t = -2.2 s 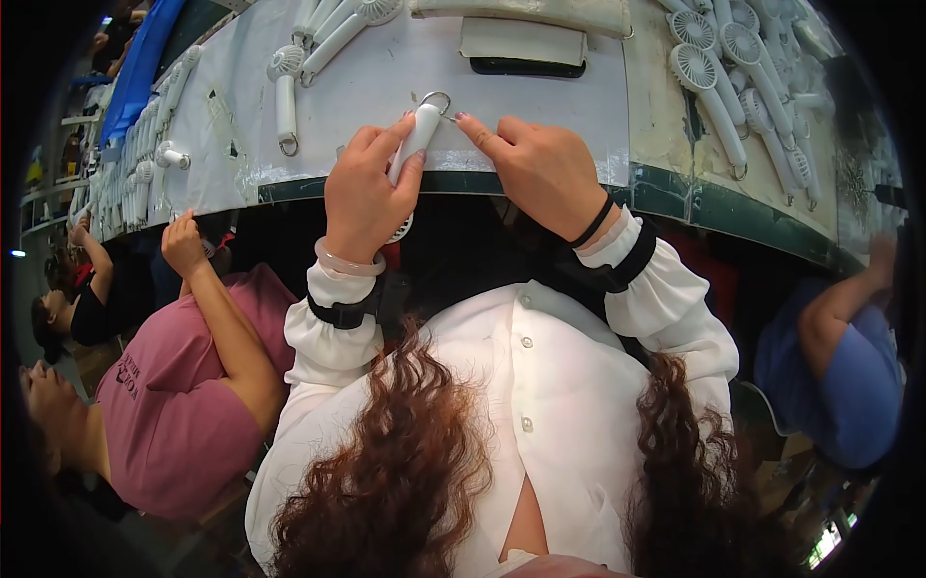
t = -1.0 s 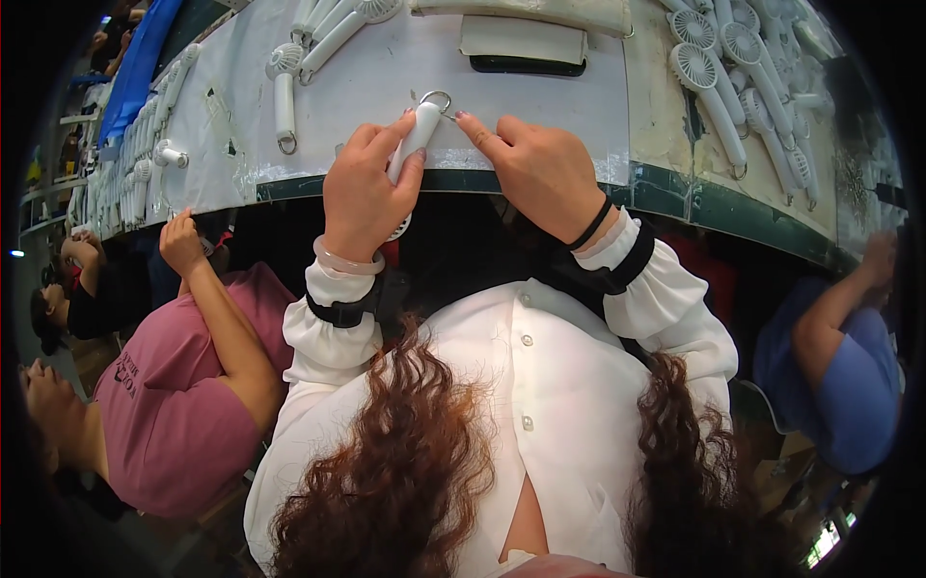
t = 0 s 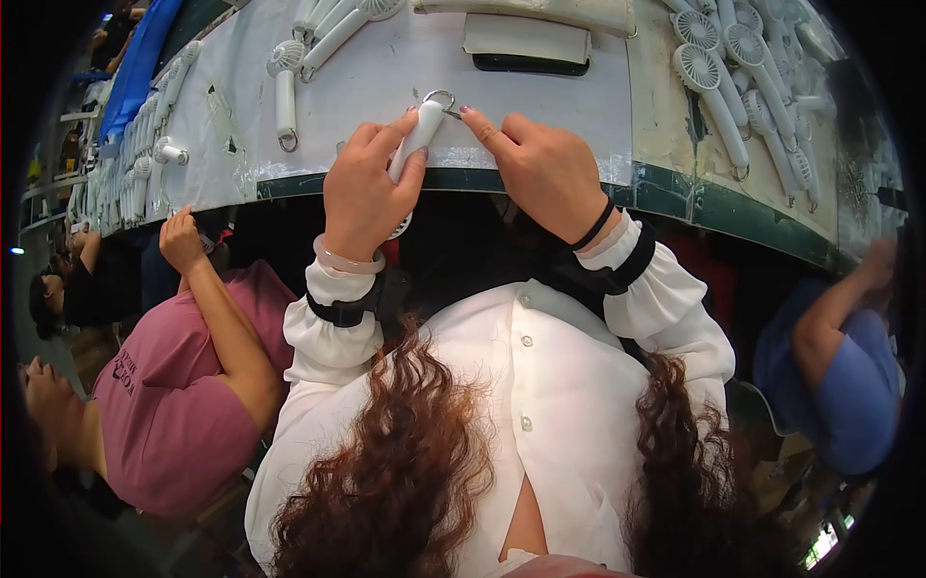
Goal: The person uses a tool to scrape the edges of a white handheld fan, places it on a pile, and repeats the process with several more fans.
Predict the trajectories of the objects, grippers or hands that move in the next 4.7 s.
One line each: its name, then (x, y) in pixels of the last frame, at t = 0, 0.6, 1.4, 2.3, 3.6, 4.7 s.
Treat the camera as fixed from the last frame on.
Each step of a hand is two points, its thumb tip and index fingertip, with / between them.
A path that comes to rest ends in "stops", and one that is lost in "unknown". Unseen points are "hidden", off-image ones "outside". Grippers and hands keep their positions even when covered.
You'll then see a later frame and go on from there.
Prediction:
white handheld fan: (411, 150) (411, 151) (417, 158) (415, 158) (427, 182) (457, 82)
slim metal scraping tool: (460, 116) (458, 116) (487, 99) (468, 123) (504, 84) (554, 76)
left hand: (418, 156)/(415, 119) (418, 153)/(415, 118) (424, 161)/(425, 119) (424, 163)/(423, 121) (399, 153)/(435, 108) (473, 99)/(474, 82)
right hand: (505, 148)/(465, 112) (503, 148)/(462, 112) (501, 126)/(480, 85) (510, 154)/(472, 116) (491, 105)/(488, 123) (541, 87)/(530, 74)

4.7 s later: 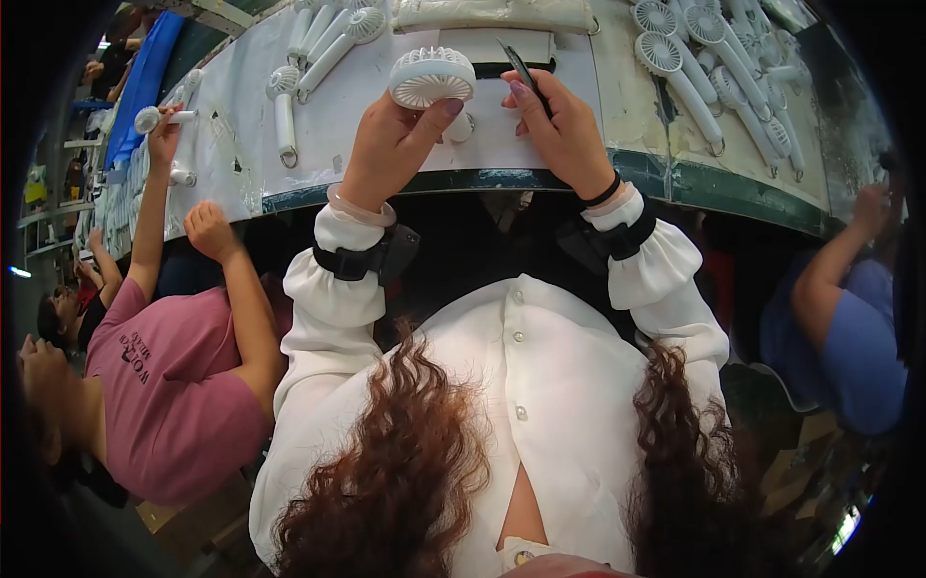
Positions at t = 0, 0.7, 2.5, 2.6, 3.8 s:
left hand: (454, 107)/(455, 92) (455, 121)/(451, 98) (477, 121)/(460, 96) (479, 122)/(462, 97) (484, 117)/(457, 101)

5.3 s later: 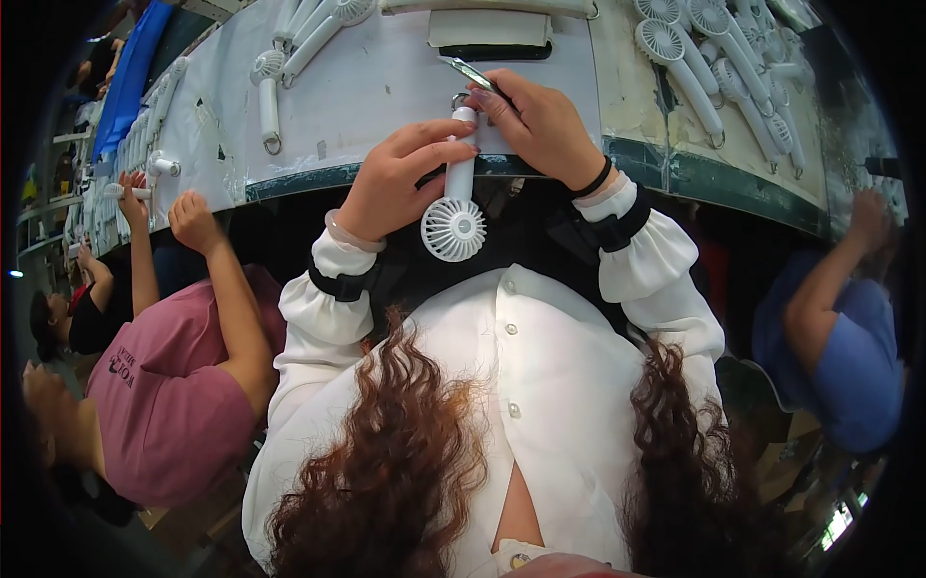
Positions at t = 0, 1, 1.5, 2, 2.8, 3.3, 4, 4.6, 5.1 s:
white handheld fan: (459, 185) (421, 137) (429, 142) (435, 147) (421, 145) stops
slim metal scraping tool: (479, 81) (485, 87) (473, 102) (456, 90) (467, 114) stops
left hand: (452, 172)/(470, 153) (427, 153)/(418, 120) (425, 162)/(430, 122) (425, 169)/(440, 129) (419, 170)/(435, 128) unknown
right hand: (483, 99)/(481, 90) (484, 106)/(478, 87) (508, 125)/(480, 91) (483, 109)/(457, 76) (512, 137)/(474, 108) stops

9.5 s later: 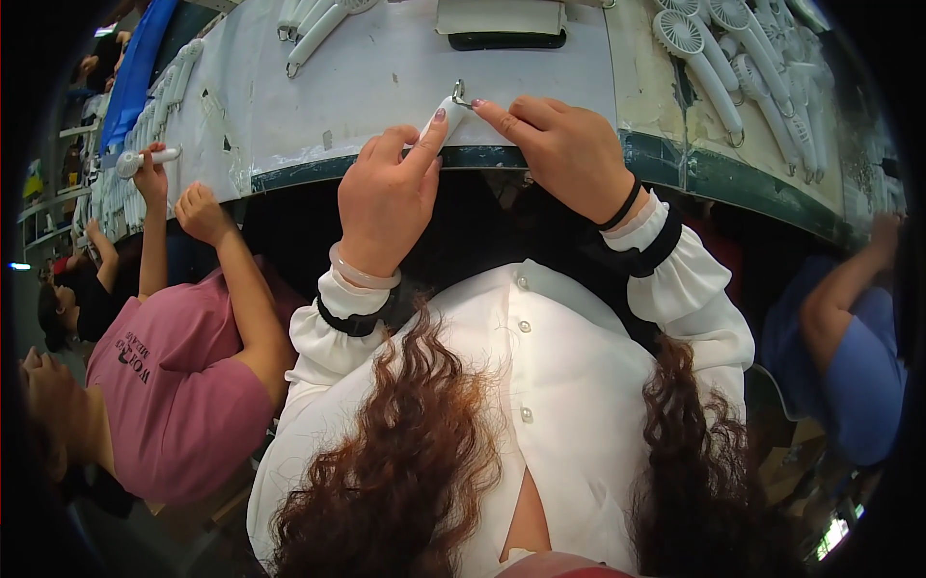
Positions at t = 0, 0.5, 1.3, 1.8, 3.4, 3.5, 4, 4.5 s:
white handheld fan: (435, 136) (428, 144) (338, 98) (392, 92) (417, 77) (416, 78) (395, 77) (195, 119)
slim metal scraping tool: (470, 104) (517, 58) (478, 72) (516, 46) (545, 49) (546, 51) (548, 61) (560, 68)
left hand: (426, 160)/(446, 120) (426, 161)/(436, 116) (336, 117)/(388, 67) (440, 86)/(439, 84) (438, 138)/(400, 123) (439, 140)/(394, 130) (456, 108)/(431, 90) (208, 121)/(213, 116)
right hand: (526, 134)/(479, 107) (550, 91)/(525, 53) (460, 91)/(446, 85) (494, 59)/(470, 46) (528, 67)/(503, 50) unknown

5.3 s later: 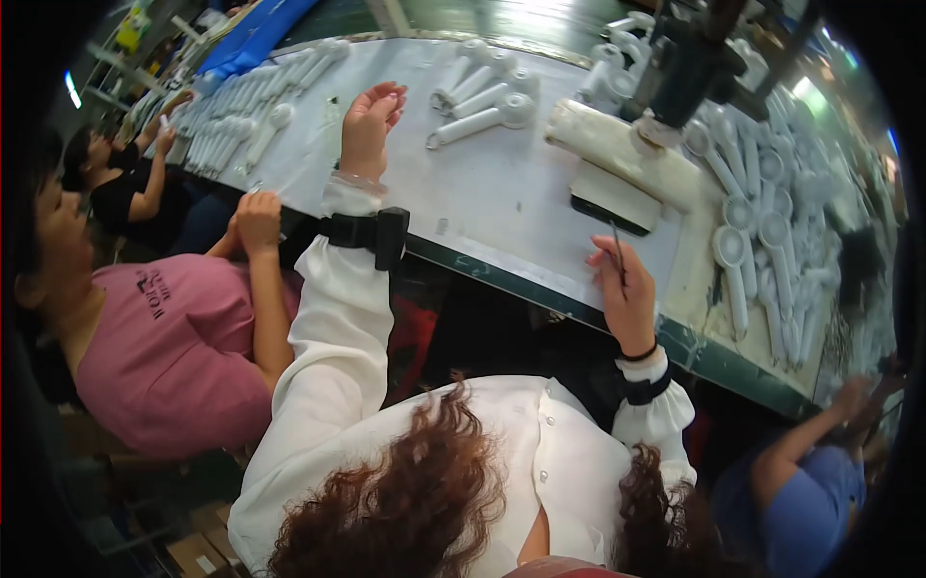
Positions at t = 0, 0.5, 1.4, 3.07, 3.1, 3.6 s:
slim metal scraping tool: (619, 256) (605, 257) (744, 288) (747, 271) (747, 270) (742, 253)
white handheld fan: (483, 121) (494, 126) (491, 138) (495, 128) stops
white handheld fan: (735, 280) (735, 280) (731, 278) (447, 155) (444, 154) (440, 149)
left hand: (393, 95)/(390, 83) (487, 136)/(477, 118) (478, 160)/(460, 136) (448, 167)/(443, 129) (443, 166)/(439, 129) (438, 154)/(438, 129)
right hand: (611, 259)/(601, 238) (601, 263)/(591, 241) (733, 291)/(751, 292) (733, 270)/(740, 266) (732, 270)/(740, 266) (734, 259)/(742, 252)

